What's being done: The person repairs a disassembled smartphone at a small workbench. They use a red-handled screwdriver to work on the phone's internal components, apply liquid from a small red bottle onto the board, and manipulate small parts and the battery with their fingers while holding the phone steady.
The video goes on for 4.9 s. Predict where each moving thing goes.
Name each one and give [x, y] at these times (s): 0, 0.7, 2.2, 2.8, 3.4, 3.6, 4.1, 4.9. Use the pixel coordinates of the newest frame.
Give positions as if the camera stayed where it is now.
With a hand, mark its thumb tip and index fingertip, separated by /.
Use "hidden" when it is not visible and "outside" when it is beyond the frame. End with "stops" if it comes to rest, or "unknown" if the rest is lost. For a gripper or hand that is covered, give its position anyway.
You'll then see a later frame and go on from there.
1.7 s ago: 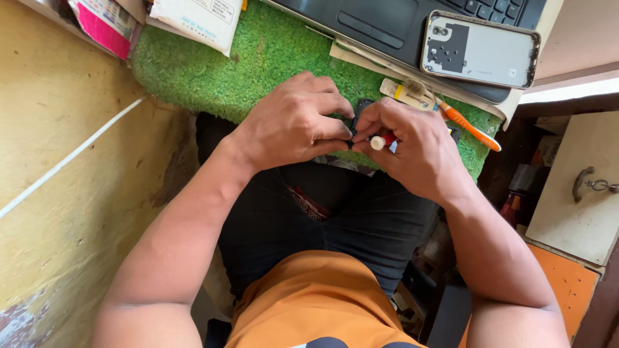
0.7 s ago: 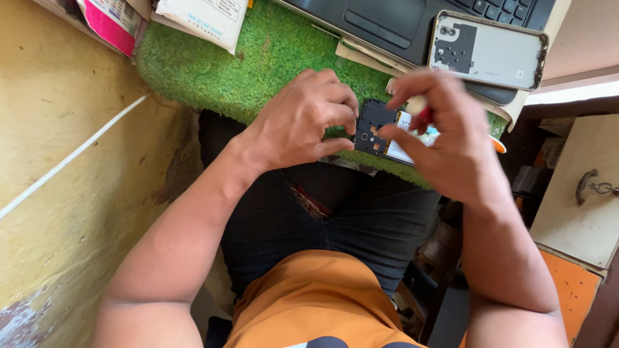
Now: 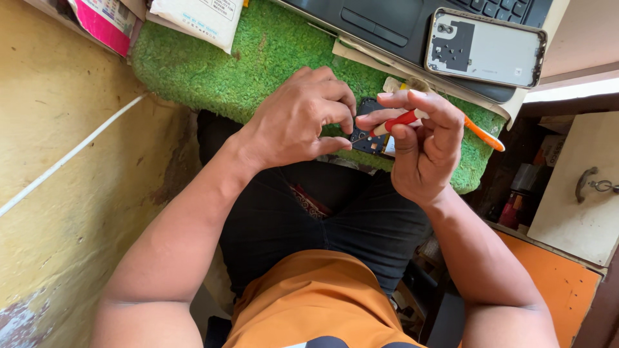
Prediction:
red-handled screwdriver with white cap: [397, 124] [388, 133] hidden [361, 153] hidden hidden hidden hidden
left hand: [348, 152]/[343, 134] [345, 156]/[344, 132] [341, 152]/[359, 99] [333, 150]/[358, 99] [335, 149]/[358, 98] [333, 148]/[356, 98] [342, 152]/[360, 96] [318, 129]/[336, 87]
right hand: [398, 129]/[417, 97] [386, 134]/[395, 109] [347, 162]/[349, 145] [333, 160]/[331, 146] [341, 162]/[334, 143] [331, 159]/[329, 145] [347, 149]/[345, 132] [358, 155]/[360, 133]

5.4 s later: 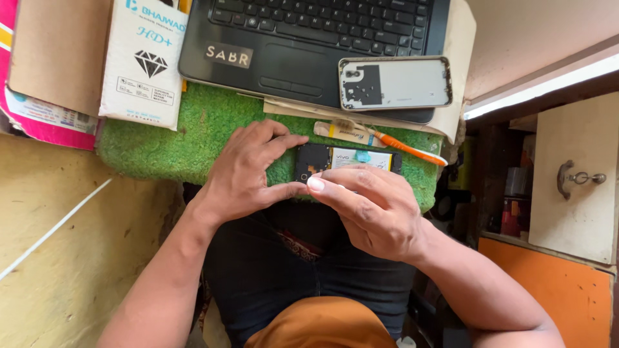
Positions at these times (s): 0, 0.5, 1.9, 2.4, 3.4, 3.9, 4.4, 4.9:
red-handled screwdriver with white cap: hidden [341, 203] [420, 86] [422, 76] [338, 132] [351, 125] [393, 136] [395, 130]
left hand: [308, 192]/[302, 139] [306, 202]/[309, 141] [314, 197]/[313, 139] [313, 194]/[311, 136] [317, 190]/[314, 141] [312, 146]/[314, 132] [314, 135]/[304, 139] [311, 145]/[308, 142]
right hand: [325, 195]/[313, 182] [320, 208]/[310, 198] [405, 97]/[421, 94] [412, 89]/[426, 86] [340, 138]/[331, 127] [341, 135]/[339, 115] [381, 140]/[371, 122] [380, 130]/[369, 116]

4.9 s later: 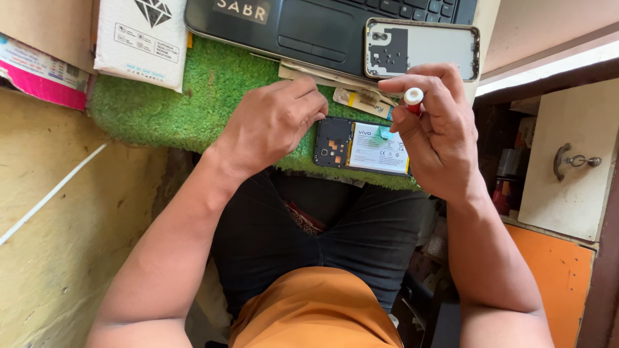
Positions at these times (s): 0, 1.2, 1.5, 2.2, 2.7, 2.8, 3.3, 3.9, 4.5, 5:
red-handled screwdriver with white cap: [413, 103] [378, 99] [376, 97] [360, 100] [339, 101] [337, 97] [334, 95] [329, 100] [341, 100] [325, 101]
left hand: [319, 116]/[317, 112] [318, 122]/[317, 115] [319, 125]/[321, 116] [320, 127]/[321, 116] [321, 168]/[324, 110] [321, 168]/[318, 110] [323, 165]/[321, 108] [319, 168]/[319, 107] stops
right hand: [397, 104]/[387, 87] [366, 106]/[397, 78] [362, 103]/[391, 79] [345, 107]/[366, 74] [315, 109]/[329, 67] [314, 111]/[328, 63] [320, 103]/[321, 77] [312, 105]/[313, 74] [316, 103]/[325, 73] [324, 107]/[313, 78]

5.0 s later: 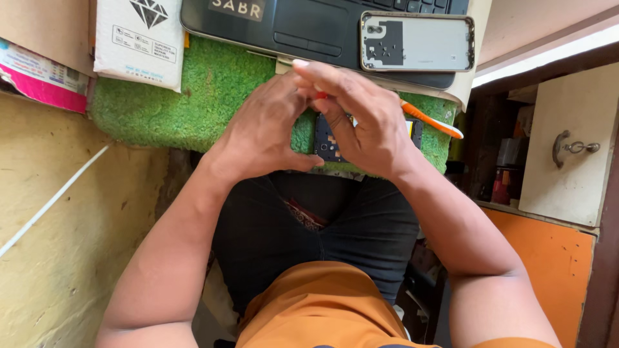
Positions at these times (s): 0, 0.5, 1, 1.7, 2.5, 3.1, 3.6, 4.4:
red-handled screwdriver with white cap: [322, 96] [476, 8] [428, 28] [422, 40] [350, 153] [410, 109] [375, 97] [361, 106]
left hand: [318, 164]/[317, 99] [320, 171]/[320, 107] [312, 163]/[311, 102] [320, 165]/[323, 96] [323, 159]/[327, 109] [323, 166]/[322, 135] [322, 185]/[331, 153] [320, 184]/[330, 154]
right hand: [321, 103]/[310, 73] [451, 18]/[452, 2] [409, 39]/[424, 35] [410, 49]/[423, 40] [351, 159]/[343, 147] [402, 120]/[391, 83] [365, 108]/[390, 56] [349, 121]/[368, 76]

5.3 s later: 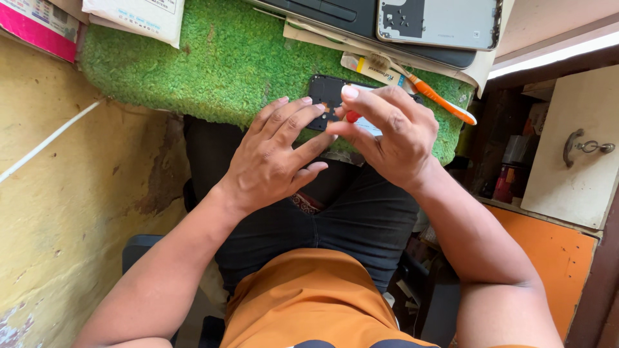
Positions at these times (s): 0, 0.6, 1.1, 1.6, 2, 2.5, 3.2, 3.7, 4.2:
red-handled screwdriver with white cap: [352, 116] [346, 127] [349, 123] [352, 120] [354, 118] [345, 125] [462, 3] [419, 22] [344, 130]
left hand: [324, 163]/[332, 132] [322, 162]/[324, 122] [268, 127]/[282, 81] [256, 113]/[260, 80] [317, 136]/[323, 105] [319, 137]/[323, 126] [319, 139]/[329, 129] [308, 130]/[293, 112] [313, 132]/[314, 127]
right hand: [329, 125]/[346, 88] [345, 127]/[342, 112] [339, 118]/[344, 98] [339, 129]/[342, 110] [344, 125]/[347, 99] [343, 130]/[342, 110] [435, 14]/[440, 2] [412, 28]/[417, 12] [341, 131]/[330, 116]

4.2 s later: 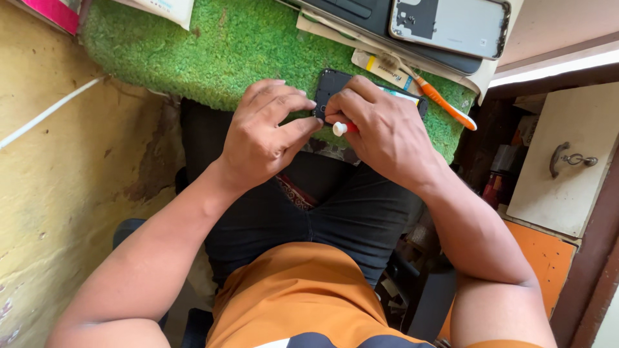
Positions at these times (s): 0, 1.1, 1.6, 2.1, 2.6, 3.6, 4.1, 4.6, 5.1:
red-handled screwdriver with white cap: [345, 128] [381, 96] [375, 96] [371, 97] [341, 104] hidden hidden [335, 107] [339, 111]
left hand: [314, 128]/[316, 122] [312, 129]/[318, 122] [312, 129]/[319, 122] [313, 130]/[319, 121] [313, 127]/[317, 121] [278, 97]/[293, 84] [237, 112]/[253, 114] [312, 125]/[312, 107] [313, 124]/[314, 101]
right hand: [342, 128]/[333, 113] [374, 99]/[395, 69] [367, 102]/[385, 74] [360, 103]/[379, 77] [336, 115]/[339, 77] [319, 118]/[324, 94] [319, 124]/[321, 95] [327, 121]/[330, 93] [326, 114]/[329, 90]

